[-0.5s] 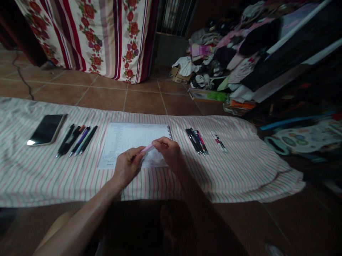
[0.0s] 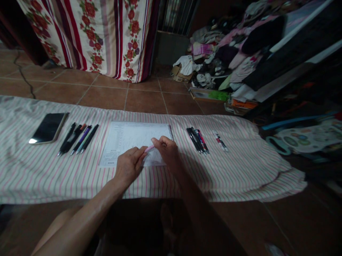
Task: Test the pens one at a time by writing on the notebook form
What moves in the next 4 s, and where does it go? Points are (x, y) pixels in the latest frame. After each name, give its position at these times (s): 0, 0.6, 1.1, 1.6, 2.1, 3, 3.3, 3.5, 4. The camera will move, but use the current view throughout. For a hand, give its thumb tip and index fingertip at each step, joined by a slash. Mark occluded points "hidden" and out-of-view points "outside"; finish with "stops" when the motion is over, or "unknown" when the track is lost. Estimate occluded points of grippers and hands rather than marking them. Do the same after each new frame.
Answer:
pink pen: (148, 149) (148, 147) (148, 149) (147, 151) (147, 157) (149, 155) (148, 154) (148, 152) (148, 147)
left hand: (146, 153)/(148, 148) (148, 151)/(148, 146) (146, 155)/(149, 156) (149, 154)/(147, 155) (152, 160)/(152, 160) (150, 155)/(154, 159) (152, 157)/(150, 160) (149, 156)/(146, 158) (150, 153)/(147, 156)
right hand: (153, 139)/(161, 149) (156, 139)/(152, 138) (155, 139)/(154, 142) (152, 137)/(156, 143) (151, 138)/(155, 144) (156, 134)/(160, 142) (154, 135)/(158, 143) (154, 136)/(157, 143) (158, 134)/(154, 135)

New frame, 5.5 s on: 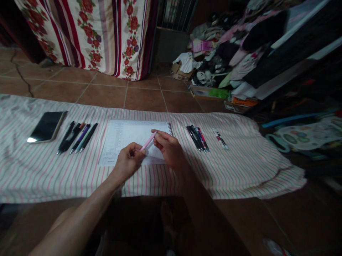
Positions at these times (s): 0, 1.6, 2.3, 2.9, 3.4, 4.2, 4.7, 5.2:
pink pen: (146, 145) (148, 147) (145, 141) (133, 142) stops
left hand: (148, 151)/(143, 154) (147, 152)/(147, 152) (146, 146)/(147, 144) (132, 141)/(138, 135) (134, 141)/(138, 137) stops
right hand: (155, 134)/(152, 132) (154, 134)/(152, 132) (148, 139)/(147, 127) (139, 154)/(136, 135) (138, 151)/(135, 140) (137, 155)/(135, 140) (137, 155)/(134, 139) (138, 152)/(137, 141)

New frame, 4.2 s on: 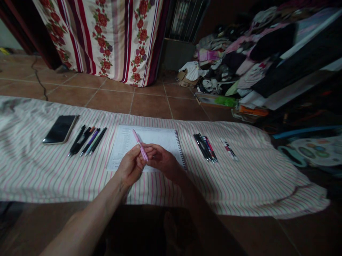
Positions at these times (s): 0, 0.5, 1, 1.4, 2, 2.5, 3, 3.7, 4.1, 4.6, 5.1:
pink pen: (141, 146) (141, 147) (141, 147) (139, 146) (139, 146) (140, 144) (147, 144) (175, 129) (175, 137) (163, 135) (162, 135)
left hand: (141, 147)/(146, 145) (140, 147)/(146, 144) (140, 148)/(145, 146) (140, 148)/(144, 146) (141, 146)/(144, 145) (140, 144)/(144, 140) (147, 143)/(150, 141) (161, 159)/(164, 157) (156, 163)/(161, 162) (154, 164)/(158, 158) (154, 164)/(156, 157)
right hand: (146, 163)/(144, 147) (146, 162)/(143, 146) (147, 160)/(146, 148) (146, 159)/(147, 150) (146, 162)/(146, 147) (147, 164)/(148, 139) (147, 150)/(147, 137) (177, 127)/(171, 125) (168, 131)/(170, 133) (156, 133)/(155, 132) (157, 134)/(155, 133)

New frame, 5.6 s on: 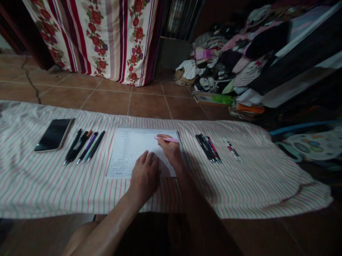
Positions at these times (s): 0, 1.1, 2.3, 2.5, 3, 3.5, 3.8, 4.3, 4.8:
pink pen: (167, 139) hidden (240, 147) (238, 149) stops
left hand: (156, 170)/(158, 160) (157, 169)/(159, 161) (163, 173)/(165, 167) (163, 173)/(164, 166) (161, 172)/(161, 165) (123, 150)/(124, 146) (85, 149)/(89, 146) (73, 152)/(77, 151) (76, 151)/(77, 151)

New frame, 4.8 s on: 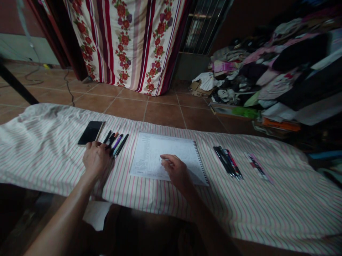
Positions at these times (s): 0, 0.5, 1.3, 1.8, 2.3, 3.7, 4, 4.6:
black pen with orange top: (112, 142) (112, 142) (113, 143) (127, 143) (144, 144) (167, 151) (168, 156) (170, 157)
right hand: (163, 161)/(160, 158) (165, 161)/(161, 158) (164, 161)/(160, 159) (165, 161)/(160, 158) (164, 160)/(160, 157) (179, 153)/(175, 151) (177, 152)/(172, 152) (178, 153)/(172, 157)

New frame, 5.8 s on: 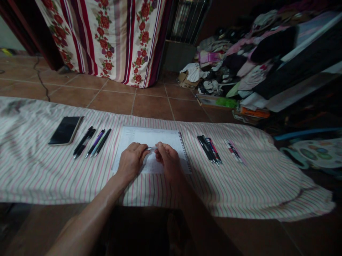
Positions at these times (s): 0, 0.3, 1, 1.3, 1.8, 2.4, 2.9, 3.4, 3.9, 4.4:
right hand: (158, 143)/(155, 147) (157, 146)/(155, 148) (156, 145)/(155, 148) (157, 148)/(156, 149) (158, 147)/(157, 151) (159, 147)/(158, 152) (160, 145)/(159, 148) (160, 150)/(160, 146) (162, 148)/(160, 148) (163, 147)/(163, 145)

